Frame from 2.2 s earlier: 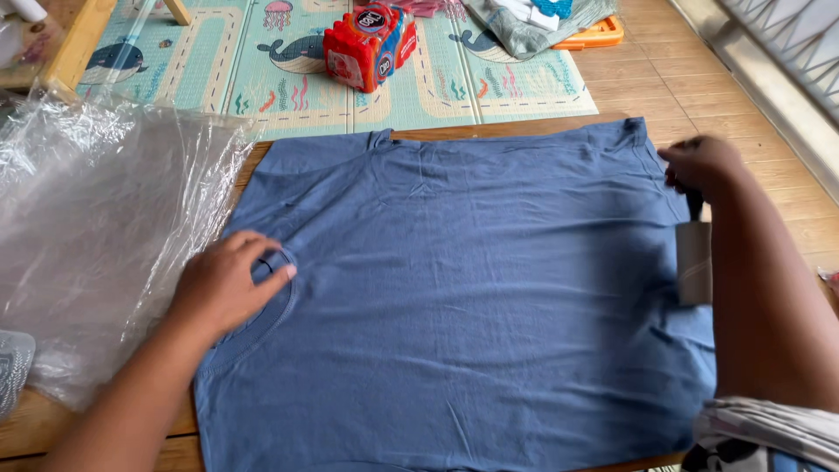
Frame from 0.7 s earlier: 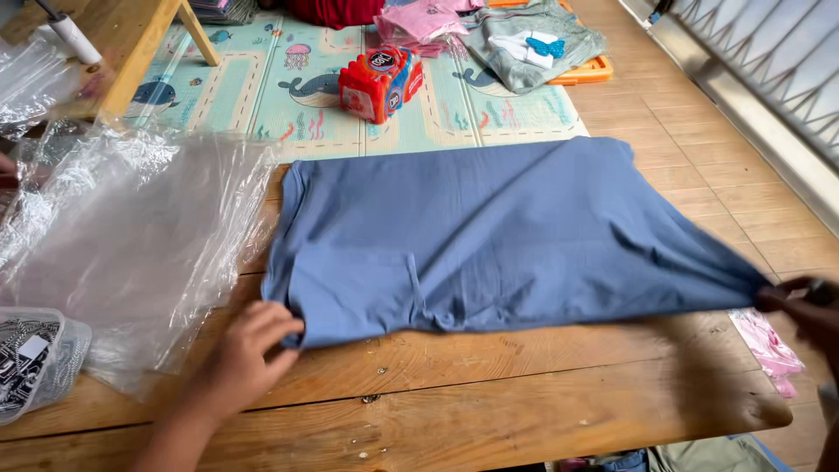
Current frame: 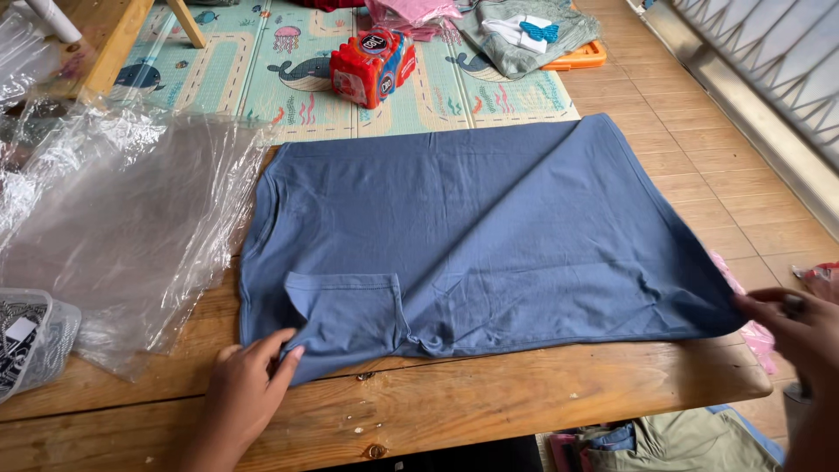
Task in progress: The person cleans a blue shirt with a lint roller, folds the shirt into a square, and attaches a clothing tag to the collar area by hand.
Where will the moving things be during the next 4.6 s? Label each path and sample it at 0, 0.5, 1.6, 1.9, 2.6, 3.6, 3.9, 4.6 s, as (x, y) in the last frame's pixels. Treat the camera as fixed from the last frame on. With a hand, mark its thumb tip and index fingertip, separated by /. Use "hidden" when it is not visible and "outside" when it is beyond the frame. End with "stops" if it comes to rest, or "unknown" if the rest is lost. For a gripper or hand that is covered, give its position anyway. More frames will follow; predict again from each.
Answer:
blue t-shirt: (478, 249) (485, 251) (483, 280) (484, 279) (480, 288) (449, 274) stops
lint roller with dark handle: (794, 312) (811, 441) outside (790, 358) hidden (378, 127) (377, 140) (388, 138)
left hand: (300, 354)/(295, 334) (284, 420)/(277, 415) outside/(301, 471) (320, 403)/(304, 324) (334, 279)/(314, 227) (333, 284)/(310, 236) unknown
right hand: (740, 302)/(748, 304) (768, 335)/(763, 340) (782, 384)/(791, 387) (736, 362)/(759, 343) unknown

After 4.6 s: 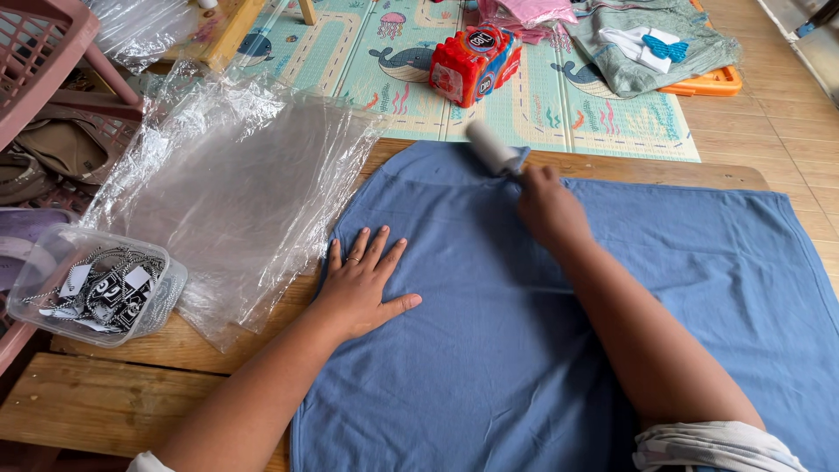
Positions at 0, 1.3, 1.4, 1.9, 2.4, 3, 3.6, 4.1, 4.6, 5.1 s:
blue t-shirt: (551, 321) (560, 274) (557, 272) (549, 280) (550, 282) (556, 286) (559, 319) (557, 331) (565, 323) (562, 320)
lint roller with dark handle: (498, 152) (431, 346) (405, 357) outside outside outside (749, 441) (819, 441) (795, 417) (794, 467)
left hand: (418, 300)/(402, 243) (417, 289)/(417, 252) (417, 289)/(417, 253) (419, 290)/(416, 254) (419, 290)/(416, 254) (414, 293)/(416, 254) (388, 434)/(387, 357) outside/(386, 401) (439, 291)/(431, 237) (417, 450)/(424, 365)
right hand: (524, 196)/(526, 185) (501, 352)/(485, 316) (473, 364)/(454, 344) (497, 445)/(473, 437) (497, 440)/(476, 427) (526, 454)/(497, 442) outside/(806, 471) outside (836, 470)/(835, 438) outside

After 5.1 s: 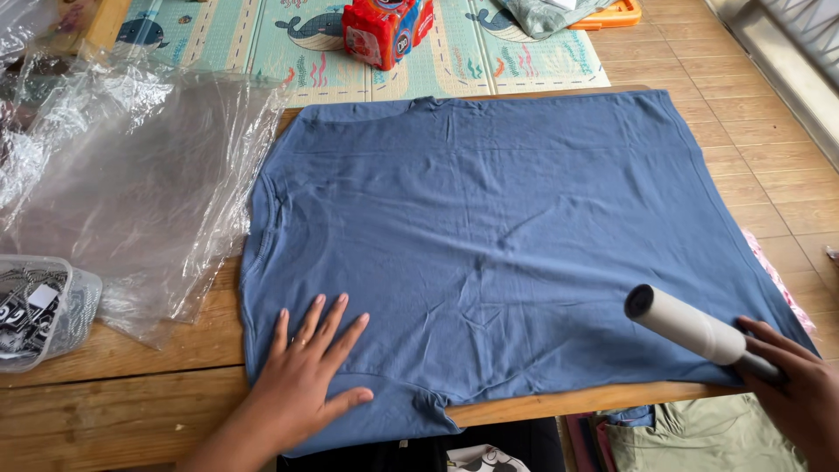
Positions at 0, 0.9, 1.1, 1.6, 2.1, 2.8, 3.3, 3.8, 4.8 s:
blue t-shirt: (492, 249) (438, 251) (438, 240) (437, 231) (444, 230) (465, 234) (465, 235) (473, 247) (481, 240)
lint roller with dark handle: (697, 332) (311, 169) (309, 168) (328, 139) (316, 194) (374, 147) (371, 206) (408, 291) (437, 160)
left hand: (376, 393)/(365, 313) (338, 388)/(256, 317) (336, 385)/(256, 315) (336, 382)/(257, 312) (336, 382)/(258, 313) (335, 384)/(262, 313) (334, 383)/(264, 313) (333, 383)/(264, 314) (370, 372)/(324, 292)
right hand: (740, 360)/(738, 335) (367, 179)/(353, 176) (370, 177)/(360, 176) (385, 163)/(372, 162) (375, 191)/(365, 192) (425, 163)/(420, 161) (434, 195)/(431, 202) (446, 237)/(441, 245) (497, 169)/(494, 172)

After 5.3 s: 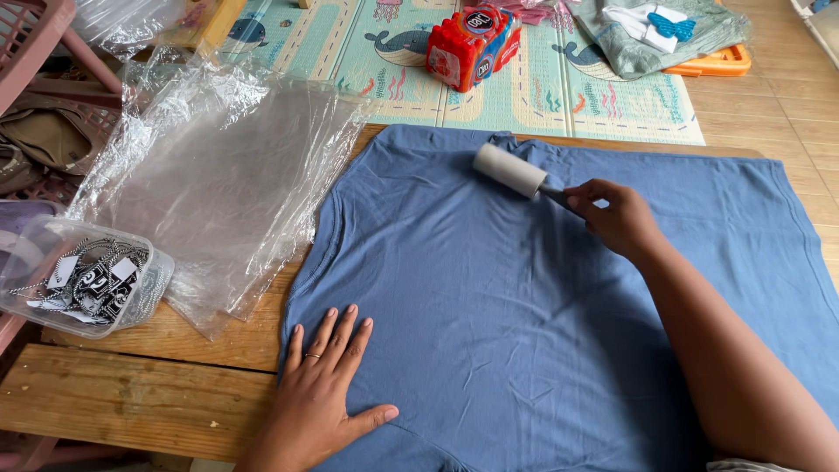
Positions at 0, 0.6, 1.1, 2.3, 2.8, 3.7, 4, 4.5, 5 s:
lint roller with dark handle: (520, 176) (519, 182) (568, 234) (553, 244) (639, 354) (636, 169) (655, 362) (688, 359) (686, 207)
left hand: (397, 411)/(369, 321) (396, 411)/(368, 321) (392, 410)/(368, 321) (385, 406)/(362, 322) (406, 285)/(398, 233) stops
right hand: (570, 204)/(563, 203) (570, 207)/(569, 213) (635, 242)/(629, 248) (627, 247)/(619, 250) (691, 305)/(679, 307) (687, 199)/(687, 204) (703, 303)/(692, 304) (738, 284)/(733, 292) (774, 228)/(772, 234)

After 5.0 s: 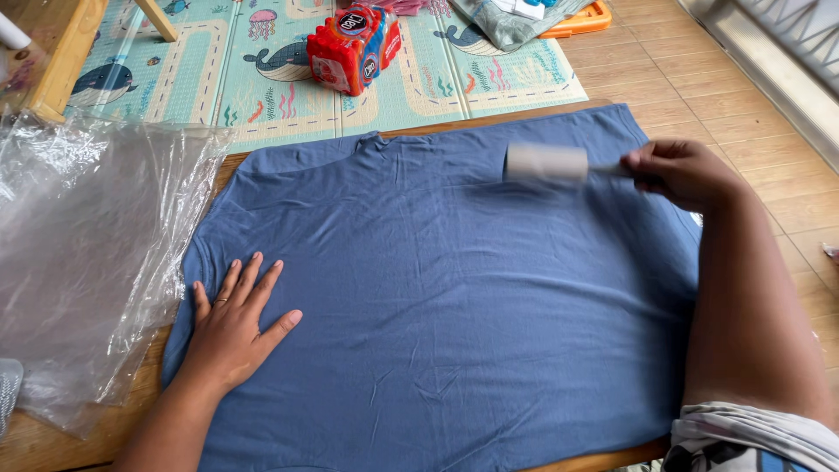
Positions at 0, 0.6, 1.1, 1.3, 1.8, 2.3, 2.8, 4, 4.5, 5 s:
blue t-shirt: (439, 282) (438, 288) (442, 291) (451, 291) (450, 292) (452, 289) hidden (453, 286) stops
lint roller with dark handle: (560, 165) (567, 201) (563, 182) (651, 303) (624, 243) (597, 140) (602, 149) (640, 189) (716, 301) (683, 119)
right hand: (633, 168)/(634, 173) (639, 184)/(632, 188) (642, 173)/(642, 178) (686, 245)/(687, 248) (694, 210)/(687, 213) (669, 155)/(669, 158) (673, 162)/(675, 164) (721, 173)/(718, 174) (738, 220)/(728, 212) (788, 114)/(793, 121)

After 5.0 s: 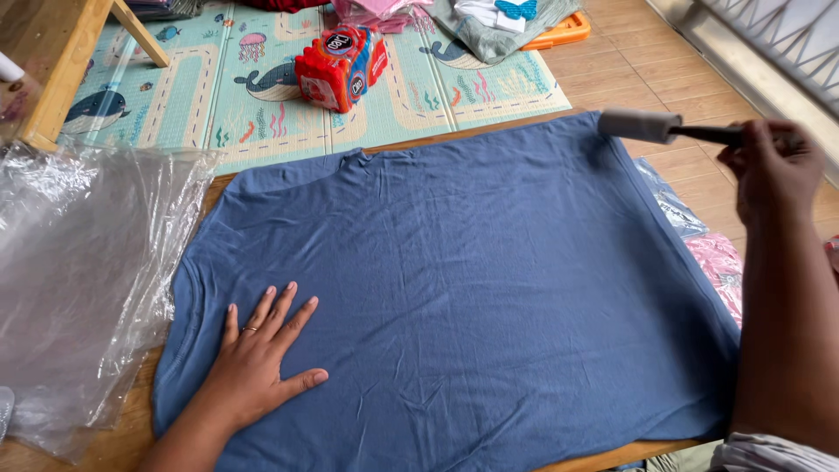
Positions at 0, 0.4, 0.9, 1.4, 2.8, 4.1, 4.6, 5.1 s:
blue t-shirt: (439, 295) (423, 301) (412, 301) (411, 292) (414, 315) (399, 294) stops
lint roller with dark handle: (653, 127) (659, 116) (616, 122) (604, 105) (567, 143) stops
left hand: (325, 374)/(313, 302) (285, 398)/(274, 318) (284, 400)/(273, 320) (287, 400)/(276, 320) outside (203, 446)/(178, 411) (144, 324)/(148, 303) (144, 449)/(122, 453)
right hand: (749, 120)/(754, 126) (739, 53)/(758, 41) (642, 72)/(663, 66) (621, 76)/(642, 65) (803, 368)/(783, 329) (606, 345)/(618, 287) (607, 343)/(621, 287) (615, 340)/(627, 282)

